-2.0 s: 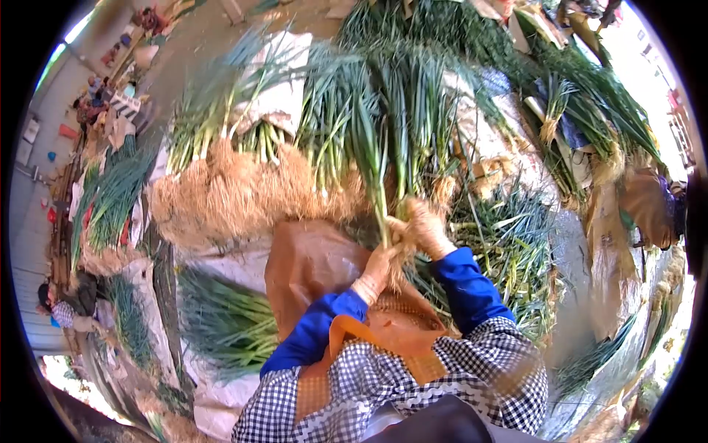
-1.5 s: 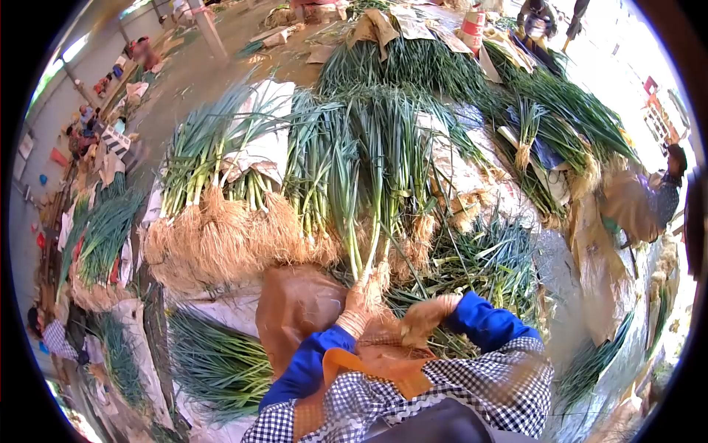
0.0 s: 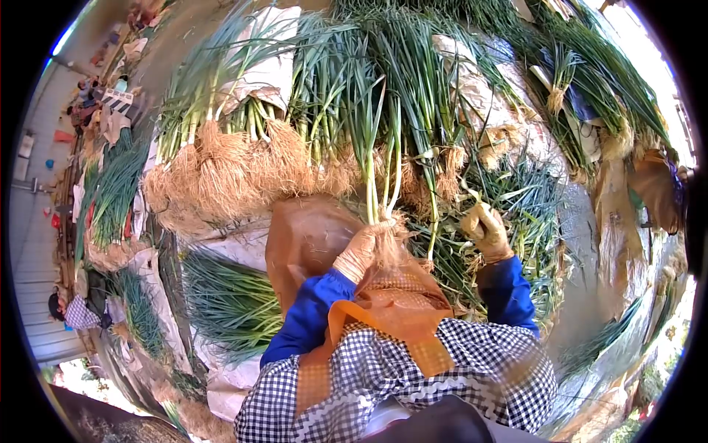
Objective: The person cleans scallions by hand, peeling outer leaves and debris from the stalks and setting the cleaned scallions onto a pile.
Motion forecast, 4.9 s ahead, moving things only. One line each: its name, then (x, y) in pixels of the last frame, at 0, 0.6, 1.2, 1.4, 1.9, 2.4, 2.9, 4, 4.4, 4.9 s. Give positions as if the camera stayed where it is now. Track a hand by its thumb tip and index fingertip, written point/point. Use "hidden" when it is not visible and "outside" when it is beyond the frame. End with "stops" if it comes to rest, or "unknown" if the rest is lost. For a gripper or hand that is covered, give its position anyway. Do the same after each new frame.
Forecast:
bunch of scallions: (382, 177) (423, 199) (411, 200) (411, 201) (390, 195) (389, 193) (390, 190) (361, 170) (379, 175) (386, 178)
peeled scallion leaf: (471, 194) (501, 59) hidden hidden hidden hidden hidden hidden hidden hidden
left hand: (389, 223)/(395, 221) (448, 258)/(453, 256) (417, 243)/(421, 238) (418, 242)/(422, 236) (408, 243)/(410, 240) (399, 238)/(404, 233) (401, 233)/(406, 228) (378, 218)/(385, 211) (405, 220)/(416, 212) (406, 225)/(407, 214)
right hand: (485, 206)/(481, 227) (499, 85)/(483, 107) (564, 225)/(565, 218) (460, 223)/(456, 222) (402, 206)/(413, 214) (453, 217)/(456, 219) (468, 200)/(465, 210) (425, 149)/(430, 148) (418, 177)/(414, 175) (424, 184)/(440, 181)

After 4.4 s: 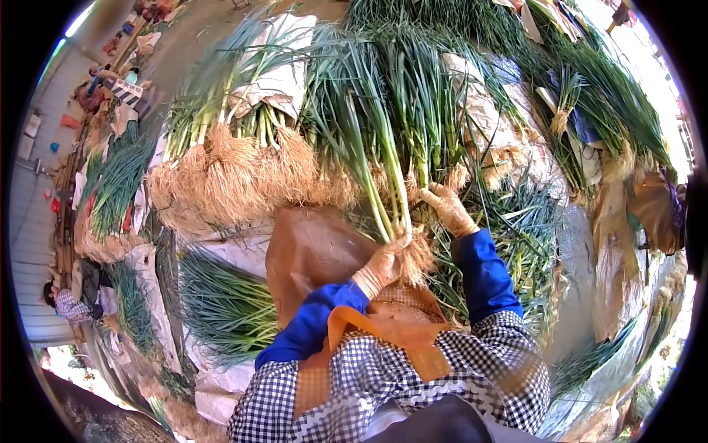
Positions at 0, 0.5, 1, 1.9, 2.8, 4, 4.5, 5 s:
bunch of scallions: (385, 190) (391, 193) (393, 196) (386, 189) (388, 197) (381, 199) (377, 190) (340, 147)
left hand: (408, 235)/(419, 228) (408, 240)/(409, 230) (408, 238)/(409, 229) (397, 240)/(409, 240) (402, 242)/(409, 240) (392, 241)/(398, 235) (390, 233)/(389, 226) (333, 211)/(340, 201)
right hand: (423, 194)/(419, 192) (428, 202)/(444, 199) (425, 201)/(442, 202) (407, 230)/(402, 217) (426, 213)/(421, 222) (450, 239)/(460, 237) (429, 317)/(430, 317) (421, 195)/(421, 180)

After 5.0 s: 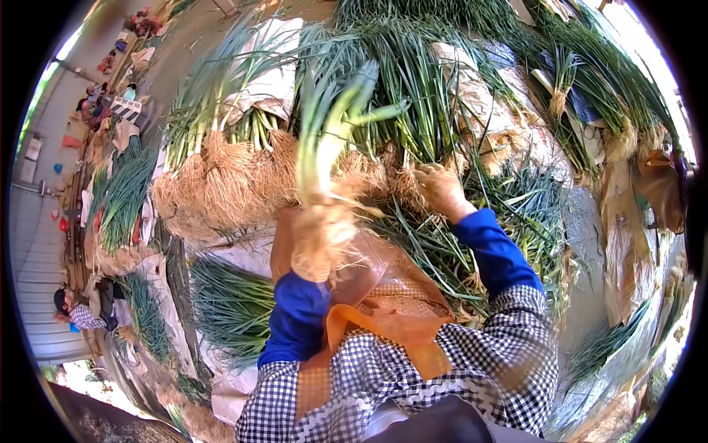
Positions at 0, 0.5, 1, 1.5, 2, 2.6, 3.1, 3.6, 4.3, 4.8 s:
bunch of scallions: (324, 144) (347, 172) (349, 174) (382, 186) (386, 188) (390, 186) (376, 182) (377, 183) (373, 180) (375, 175)
single scallion: hidden (456, 134) (447, 133) (420, 183) (418, 185) hidden hidden hidden hidden hidden
left hand: (322, 207)/(328, 196) (364, 231)/(368, 213) (366, 228)/(375, 214) (405, 234)/(411, 229) (407, 234)/(407, 223) (410, 238)/(409, 223) (386, 221)/(393, 214) (391, 228)/(396, 223) (392, 229)/(392, 219) (380, 225)/(391, 218)
right hand: (418, 186)/(417, 170) (506, 240)/(512, 239) (454, 167)/(455, 169) (423, 177)/(438, 183) (417, 179)/(434, 185) (405, 172)/(417, 178) (458, 249)/(463, 254) (398, 212)/(411, 220) (401, 171)/(407, 179) (439, 198)/(426, 211)

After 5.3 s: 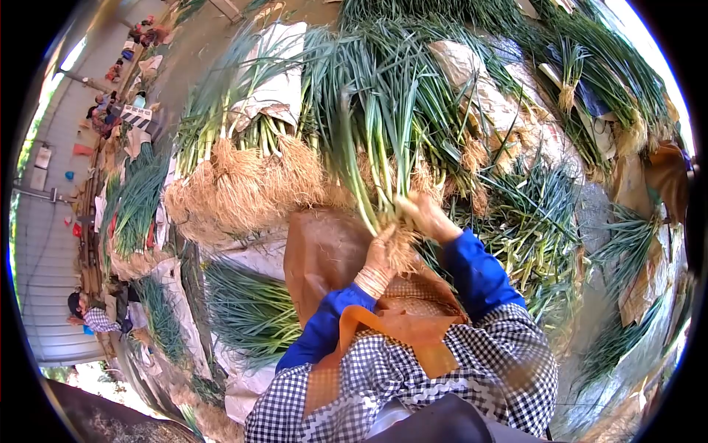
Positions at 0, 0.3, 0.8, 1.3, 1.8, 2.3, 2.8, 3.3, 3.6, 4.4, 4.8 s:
bunch of scallions: (378, 183) (373, 180) (371, 183) (371, 180) (373, 180) (377, 184) (371, 170) (353, 174) (387, 187) stops
single scallion: hidden hidden hidden hidden hidden hidden (441, 164) (453, 163) (425, 187) (428, 197) (432, 201)
left hand: (396, 227)/(399, 222) (375, 221)/(389, 214) (377, 222)/(387, 213) (377, 223)/(388, 216) (381, 224)/(389, 218) (382, 228)/(389, 220) (372, 232)/(391, 215) (353, 223)/(371, 210) (401, 238)/(411, 229) (405, 235)/(411, 226) (405, 234)/(408, 224)
right hand: (397, 205)/(399, 211) (463, 264)/(475, 254) (402, 262)/(420, 269) (399, 265)/(410, 268) (391, 206)/(400, 217) (394, 213)/(393, 202) (431, 190)/(441, 189) (456, 190)/(456, 192) (417, 221)/(423, 221) (429, 165)/(441, 148) (446, 263)/(446, 261)

